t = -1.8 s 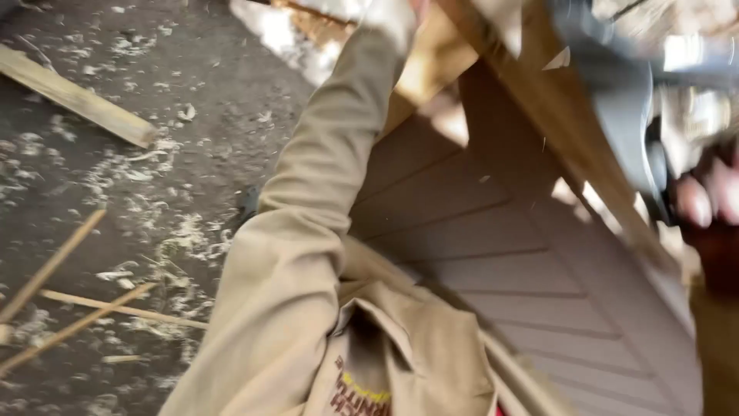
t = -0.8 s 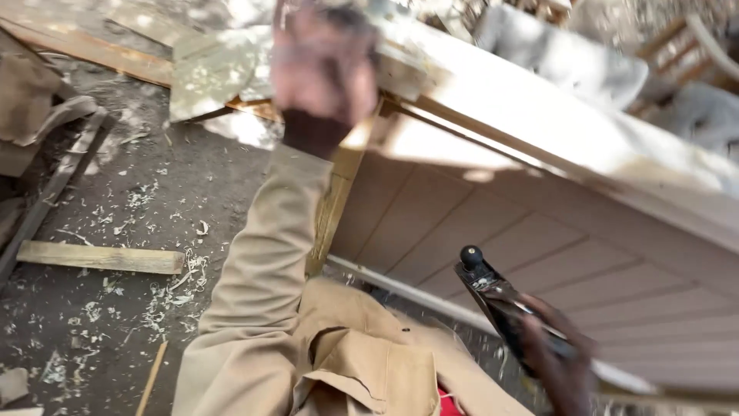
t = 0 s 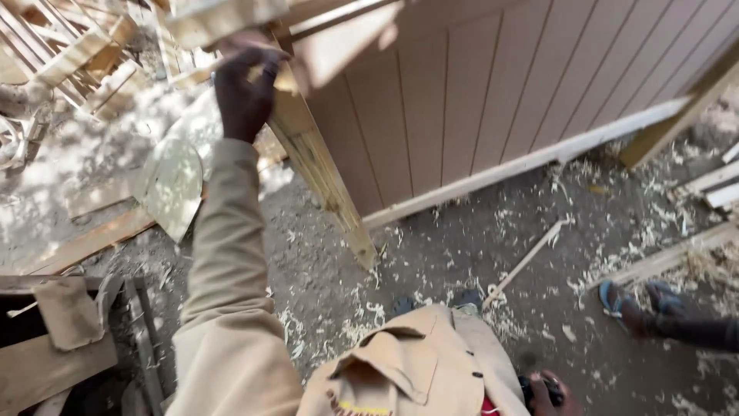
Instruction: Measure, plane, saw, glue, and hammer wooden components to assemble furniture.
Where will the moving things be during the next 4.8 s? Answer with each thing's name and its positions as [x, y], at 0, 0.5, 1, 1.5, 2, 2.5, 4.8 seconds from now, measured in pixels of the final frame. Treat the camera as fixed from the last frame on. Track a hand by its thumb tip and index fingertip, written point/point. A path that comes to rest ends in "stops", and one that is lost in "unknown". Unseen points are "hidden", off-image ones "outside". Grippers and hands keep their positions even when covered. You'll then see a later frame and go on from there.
metal hand plane with black handles: [533, 391] outside outside outside outside outside outside
left hand: [295, 87]/[294, 84] outside outside outside outside outside unknown
right hand: [542, 376]/[550, 376] outside outside outside outside unknown

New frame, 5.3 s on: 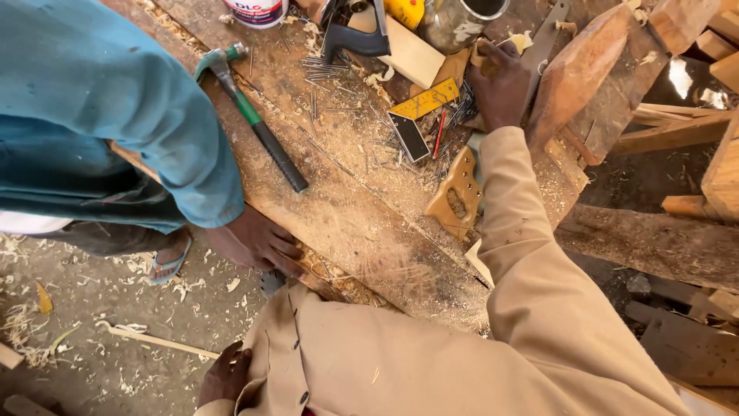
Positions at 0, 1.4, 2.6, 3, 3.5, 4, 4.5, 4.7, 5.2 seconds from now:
small pale wooden block: [478, 261] [478, 261] [469, 261] [322, 264] [304, 268] [324, 235] [334, 224] [346, 225] [353, 224]
try square with yellow blade: [416, 111] [416, 111] [416, 111] [416, 111] [416, 111] [431, 132] [363, 246] [343, 237] [337, 224]
red pencil: [439, 134] [439, 134] hidden hidden hidden hidden hidden hidden [372, 248]
brown paper packet of nails: [464, 81] [469, 121] [469, 121] [469, 121] [469, 121] [469, 121] hidden hidden hidden
left hand: [246, 349]/[239, 339] [255, 336]/[247, 324] [295, 328]/[306, 316] [303, 294]/[313, 279] [285, 296]/[289, 268] [298, 262]/[293, 240] [319, 237]/[332, 225] [329, 242]/[333, 215] [322, 269]/[339, 228]
right hand: [482, 65]/[482, 45] [461, 198]/[461, 198] [457, 299]/[471, 284] [339, 295]/[335, 294] [435, 208]/[444, 199] [417, 173]/[423, 162] [377, 269]/[382, 264] [347, 267]/[342, 274] [374, 257]/[361, 256]

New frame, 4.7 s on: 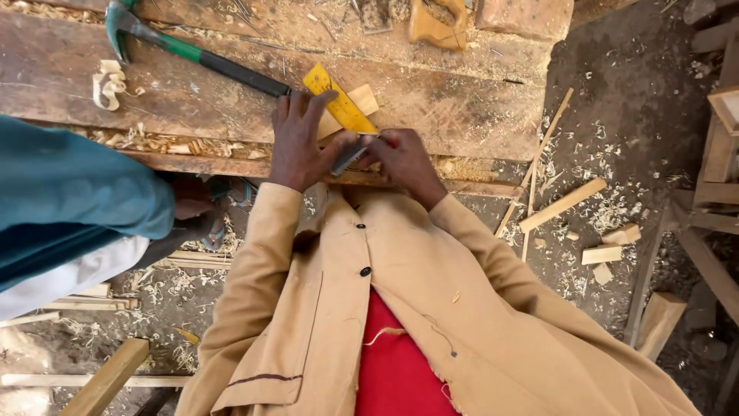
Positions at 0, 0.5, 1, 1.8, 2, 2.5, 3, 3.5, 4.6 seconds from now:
small pale wooden block: [346, 110] [344, 109] [348, 120] [344, 109] [343, 116] [349, 126] [371, 124] [379, 122] [380, 122]
try square with yellow blade: [346, 113] [334, 105] [334, 108] [329, 107] [334, 112] [425, 93] [346, 99] [365, 104] [369, 103]
red pencil: hidden [376, 116] [357, 107] [370, 139] [372, 146] [363, 141] [352, 136] [398, 132] hidden
left hand: [337, 126]/[322, 95] [347, 157]/[336, 105] [348, 160]/[336, 111] [347, 156]/[337, 108] [347, 152]/[334, 106] [333, 129]/[339, 117] [327, 135]/[354, 106] [350, 155]/[349, 120] [354, 158]/[356, 134]
right hand: [367, 137]/[368, 150] [384, 110]/[374, 122] [362, 108]/[361, 99] [380, 128]/[371, 121] [364, 148]/[375, 146] [435, 117]/[445, 104] [359, 155]/[354, 141] [388, 152]/[388, 135] [377, 166]/[375, 155]

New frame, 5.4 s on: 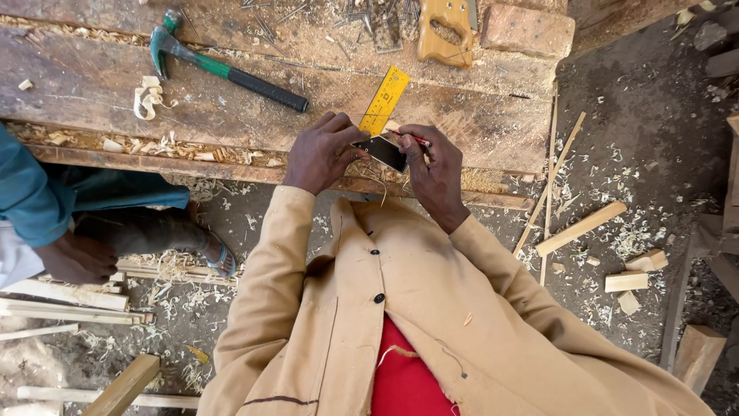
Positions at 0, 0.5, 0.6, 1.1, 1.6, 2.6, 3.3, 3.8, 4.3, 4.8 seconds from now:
small pale wooden block: [390, 127] [390, 131] [390, 130] [388, 133] [386, 134] [381, 135] [359, 132] [360, 108] [432, 90] [544, 96]
try square with yellow blade: [381, 113] [380, 117] [382, 117] [381, 116] [380, 121] [377, 121] outside outside stops
red pencil: [411, 139] [415, 143] [414, 144] [408, 148] hidden hidden hidden outside stops
hand saw with wooden handle: [448, 23] [448, 23] [448, 23] [448, 23] [448, 23] [448, 23] [448, 23] outside [495, 22] [561, 182]
left hand: [369, 156]/[365, 138] [368, 157]/[358, 143] [367, 156]/[357, 142] [365, 159]/[356, 146] [358, 153]/[353, 142] [358, 156]/[352, 146] [356, 147]/[350, 134] [354, 130]/[348, 119] [403, 101]/[406, 92] [504, 89]/[515, 84]
right hand: [406, 137]/[404, 130] [403, 144]/[399, 133] [403, 144]/[399, 134] [398, 149]/[393, 139] [400, 128]/[395, 129] [400, 127]/[394, 125] [340, 13]/[341, 10] [428, 55]/[433, 10] [473, 116]/[493, 102] [506, 247]/[535, 251]

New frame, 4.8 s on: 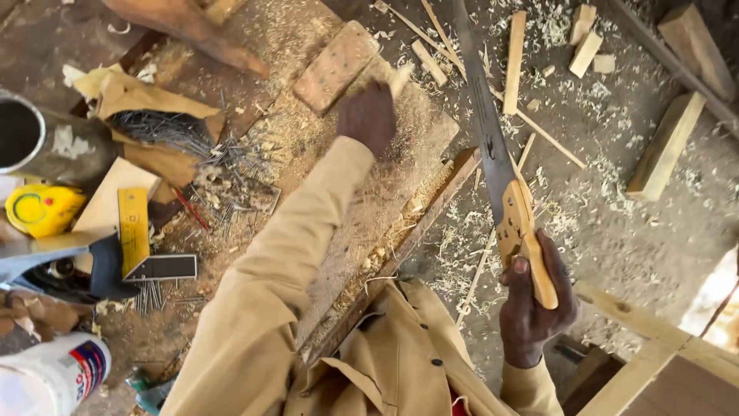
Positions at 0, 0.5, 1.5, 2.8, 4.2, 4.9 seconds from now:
small pale wooden block: [400, 81] [382, 61] [381, 72] [379, 62] [376, 64] [378, 58]
hand saw with wooden handle: [497, 162] [450, 147] [424, 166] [412, 98] [389, 161] [390, 169]
left hand: [370, 110]/[372, 96] [355, 89]/[374, 40] [365, 85]/[389, 46] [362, 82]/[375, 32] [358, 95]/[363, 40] [356, 94]/[359, 45]
right hand: [522, 260]/[542, 236] [466, 242]/[472, 215] [448, 245]/[442, 222] [438, 160]/[435, 136] [423, 243]/[423, 224] [416, 230]/[422, 211]

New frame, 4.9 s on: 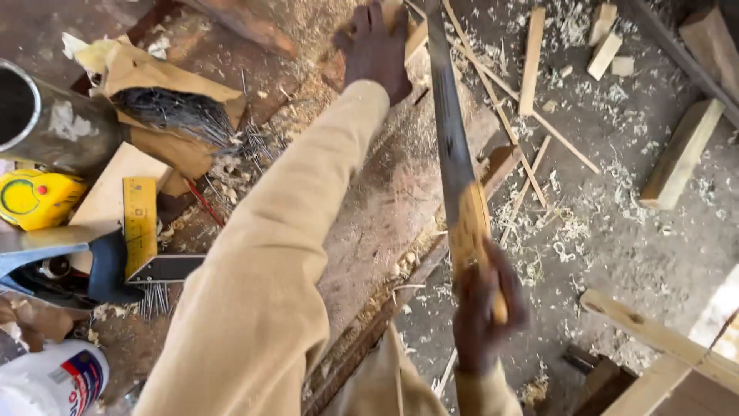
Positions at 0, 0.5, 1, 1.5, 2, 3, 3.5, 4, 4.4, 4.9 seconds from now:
small pale wooden block: [416, 40] [418, 48] [415, 30] [419, 47] [409, 40] [413, 39] [414, 40] [413, 31] [399, 33] [408, 49]
hand saw with wooden handle: [455, 156] [449, 57] [443, 11] [446, 48] [442, 113] [451, 185] [456, 141] [452, 60] [431, 26] [444, 118]
left hand: [389, 80]/[396, 25] [392, 81]/[399, 12] [393, 72]/[406, 8] [392, 62]/[403, 11] [387, 68]/[393, 8] [381, 68]/[394, 8] [398, 77]/[406, 20] [388, 67]/[400, 10] [381, 67]/[393, 5] [381, 64]/[398, 16]
right hand: [471, 228]/[476, 207] [460, 145]/[467, 122] [467, 98]/[471, 78] [467, 147]/[467, 125] [470, 215]/[480, 203] [471, 282]/[471, 262] [473, 243]/[473, 222] [465, 152]/[468, 130] [458, 131]/[460, 108] [458, 213]/[457, 196]

